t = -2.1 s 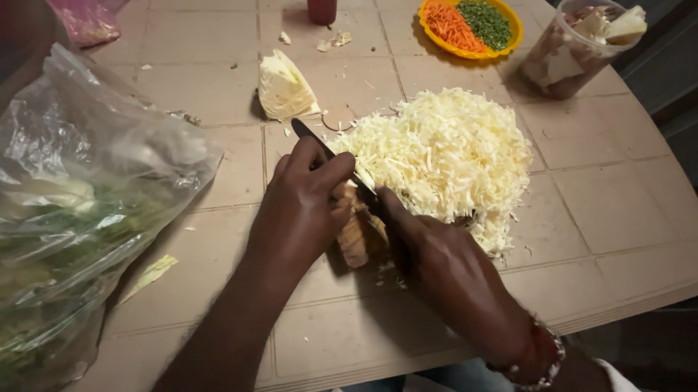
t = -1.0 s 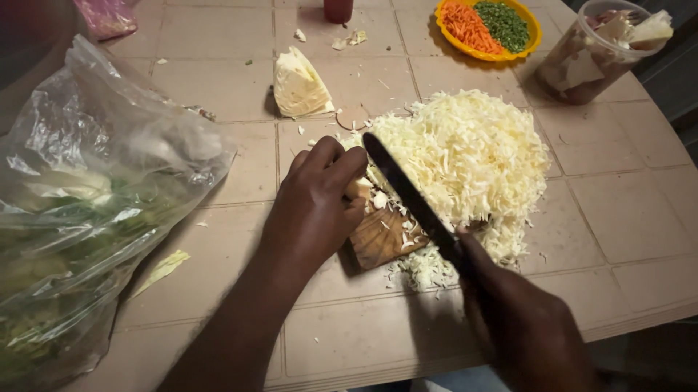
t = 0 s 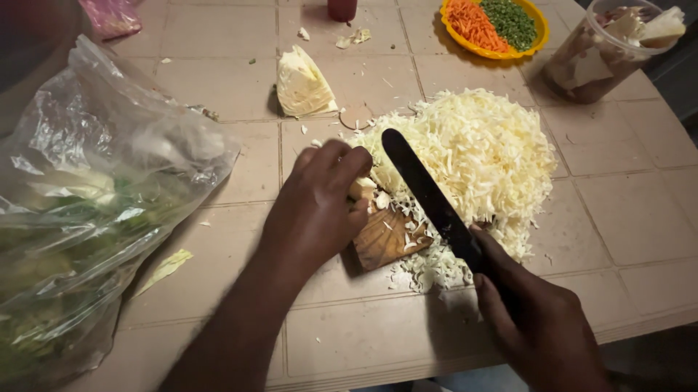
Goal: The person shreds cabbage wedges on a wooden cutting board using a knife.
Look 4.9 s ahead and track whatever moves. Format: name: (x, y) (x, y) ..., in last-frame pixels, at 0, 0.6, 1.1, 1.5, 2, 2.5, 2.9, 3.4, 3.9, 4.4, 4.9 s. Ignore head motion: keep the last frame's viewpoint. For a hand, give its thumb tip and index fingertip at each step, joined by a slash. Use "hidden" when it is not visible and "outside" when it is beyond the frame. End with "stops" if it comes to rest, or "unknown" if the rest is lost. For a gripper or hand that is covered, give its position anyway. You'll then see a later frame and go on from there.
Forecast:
black knife: (444, 216) (450, 218) (435, 223) (428, 224) (430, 222) (421, 224) (411, 216) (391, 209) (420, 215) (385, 205) (432, 215)
small cabbage piece: (359, 182) (361, 180) (360, 180) (357, 180) (350, 183) (346, 183) (344, 182) (343, 184) (344, 182) (344, 185) (349, 180)
left hand: (357, 204)/(366, 164) (366, 201)/(370, 161) (367, 200)/(364, 166) (369, 205)/(365, 162) (364, 208)/(351, 169) (362, 198)/(349, 172) (362, 196)/(346, 167) (359, 196)/(347, 169) (364, 194)/(346, 167) (363, 198)/(346, 175) (366, 199)/(344, 175)
right hand: (476, 287)/(479, 231) (487, 289)/(485, 235) (469, 291)/(468, 234) (461, 284)/(461, 233) (465, 283)/(464, 233) (458, 284)/(453, 229) (443, 283)/(441, 215) (428, 266)/(413, 207) (456, 283)/(456, 224) (427, 266)/(410, 201) (467, 283)/(468, 229)

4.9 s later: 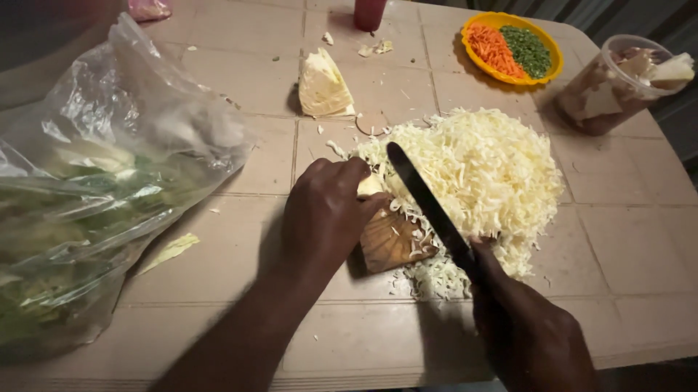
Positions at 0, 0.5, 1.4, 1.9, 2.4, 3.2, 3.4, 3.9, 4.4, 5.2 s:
black knife: (445, 226) (417, 222) (439, 233) (433, 226) (433, 214) (448, 232) (440, 223) (417, 221) (420, 227) (422, 225)
right hand: (473, 296)/(479, 243) (452, 288)/(447, 225) (482, 308)/(476, 250) (464, 292)/(462, 228) (476, 274)/(462, 218) (486, 298)/(480, 236) (475, 293)/(473, 232) (450, 290)/(448, 229) (460, 294)/(446, 226) (453, 293)/(452, 230)

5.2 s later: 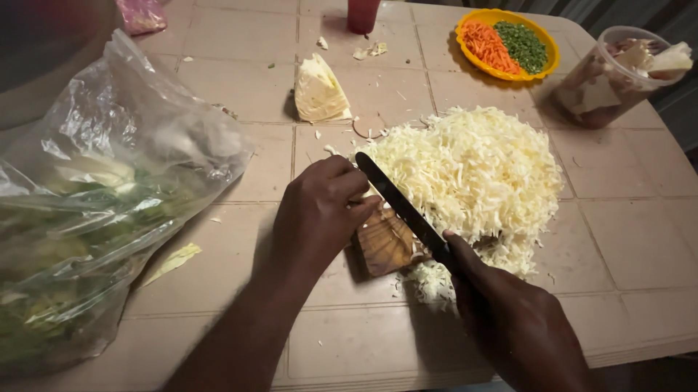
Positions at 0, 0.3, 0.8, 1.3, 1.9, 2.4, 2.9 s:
black knife: (420, 225) (416, 219) (391, 205) (434, 235) (425, 226) (421, 225) (405, 211)
right hand: (453, 294)/(450, 230) (453, 285)/(448, 224) (432, 264)/(418, 201) (480, 306)/(469, 248) (468, 299)/(463, 236) (466, 302)/(456, 240) (436, 266)/(426, 209)

